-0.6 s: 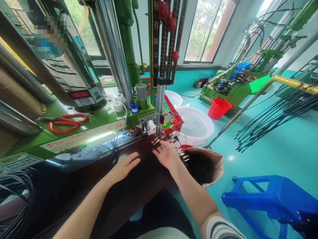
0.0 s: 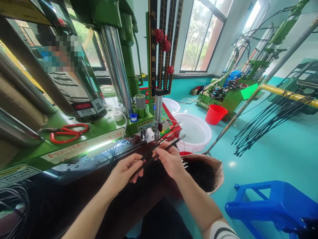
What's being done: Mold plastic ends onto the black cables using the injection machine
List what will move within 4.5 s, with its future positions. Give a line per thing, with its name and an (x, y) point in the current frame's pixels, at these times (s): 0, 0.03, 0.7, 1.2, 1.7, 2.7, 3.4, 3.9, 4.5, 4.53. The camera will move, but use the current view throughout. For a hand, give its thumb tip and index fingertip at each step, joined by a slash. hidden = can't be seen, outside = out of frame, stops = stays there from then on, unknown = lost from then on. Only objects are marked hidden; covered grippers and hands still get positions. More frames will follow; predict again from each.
small bunch of black cables with metal tips: (151, 157) (151, 158) (151, 157) (150, 157) (152, 157) (158, 165) (162, 179) (156, 181) (127, 172) (126, 173)
left hand: (144, 160)/(145, 163) (144, 159)/(145, 163) (142, 160)/(144, 161) (143, 161)/(145, 159) (139, 165)/(140, 167) (151, 164)/(150, 168) (163, 193)/(166, 193) (160, 183)/(162, 194) (134, 167)/(137, 173) (132, 167)/(135, 173)
right hand: (158, 150)/(158, 144) (158, 149)/(158, 145) (164, 142)/(168, 148) (166, 138)/(168, 140) (170, 135)/(174, 138) (170, 147)/(168, 153) (161, 167)/(153, 174) (152, 155)/(141, 153) (140, 147)/(136, 141) (141, 146)/(138, 139)

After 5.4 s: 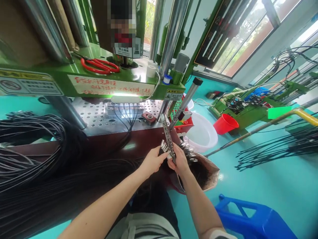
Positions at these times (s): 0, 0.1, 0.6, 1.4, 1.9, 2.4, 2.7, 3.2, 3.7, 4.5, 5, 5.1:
small bunch of black cables with metal tips: (162, 151) (164, 151) (162, 151) (159, 149) (157, 148) (156, 150) (156, 150) (156, 153) (156, 155) (155, 158) stops
slotted metal jig bar: (168, 138) (168, 138) (168, 138) (168, 138) (166, 138) (165, 138) (165, 138) (163, 138) (161, 138) (159, 141) stops
left hand: (171, 152)/(165, 154) (171, 153)/(167, 155) (168, 153)/(167, 156) (167, 148)/(162, 151) (164, 148)/(161, 152) (160, 142)/(158, 144) (163, 143)/(159, 148) (157, 140)/(158, 146) (159, 141)/(156, 147) (154, 137)/(152, 143) stops
right hand: (173, 145)/(167, 142) (174, 145)/(167, 141) (173, 147)/(167, 142) (173, 147)/(169, 140) (172, 149)/(168, 141) (171, 149)/(167, 141) (170, 149)/(167, 142) (169, 149)/(166, 142) (169, 151)/(164, 143) stops

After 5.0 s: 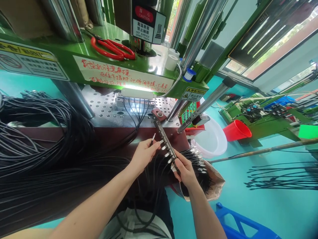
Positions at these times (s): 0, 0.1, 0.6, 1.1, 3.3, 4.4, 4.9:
small bunch of black cables with metal tips: (159, 164) (159, 164) (158, 165) (157, 166) (151, 161) stops
left hand: (162, 141)/(158, 148) (161, 142)/(157, 148) (160, 142)/(157, 149) (160, 139)/(153, 154) (136, 126)/(132, 120) (144, 113)/(145, 109) (142, 107)/(147, 110)
right hand: (175, 159)/(171, 148) (175, 159)/(170, 148) (172, 160)/(169, 149) (177, 160)/(171, 150) (159, 119)/(157, 116) unknown

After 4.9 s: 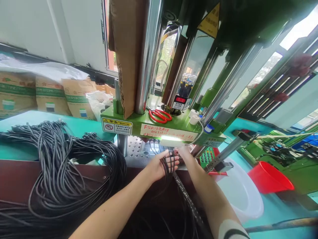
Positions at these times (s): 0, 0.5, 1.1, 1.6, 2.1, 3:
slotted metal jig bar: hidden (161, 148) (178, 163) (180, 166) (176, 165) (169, 163)
small bunch of black cables with molded ends: (168, 165) (170, 188) (31, 128) (83, 146) hidden hidden
large looped bundle of black cables: (72, 179) (72, 179) (72, 179) (72, 179) (79, 173) (94, 168)
left hand: (168, 151)/(172, 153) (174, 178)/(176, 184) (52, 114)/(52, 118) (100, 136)/(88, 141) (71, 132)/(41, 133) (78, 154)/(64, 136)

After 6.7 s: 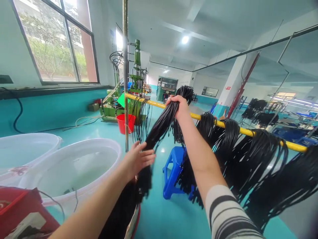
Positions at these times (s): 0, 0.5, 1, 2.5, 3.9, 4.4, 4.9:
large looped bundle of black cables: (166, 119) (178, 131) hidden hidden hidden hidden hidden
left hand: (146, 141)/(145, 141) (138, 173)/(136, 174) (129, 196)/(127, 196) unknown
right hand: (172, 98)/(173, 97) (177, 102)/(180, 100) unknown

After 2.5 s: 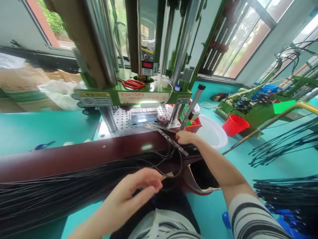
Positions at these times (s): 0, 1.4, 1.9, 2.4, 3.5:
small bunch of black cables with metal tips: (164, 158) (154, 121) (151, 123) (152, 126) (150, 127)
left hand: (155, 188)/(160, 180) (155, 118)/(155, 118) (150, 115)/(151, 114) (145, 116)/(146, 118) (142, 117)/(141, 117)

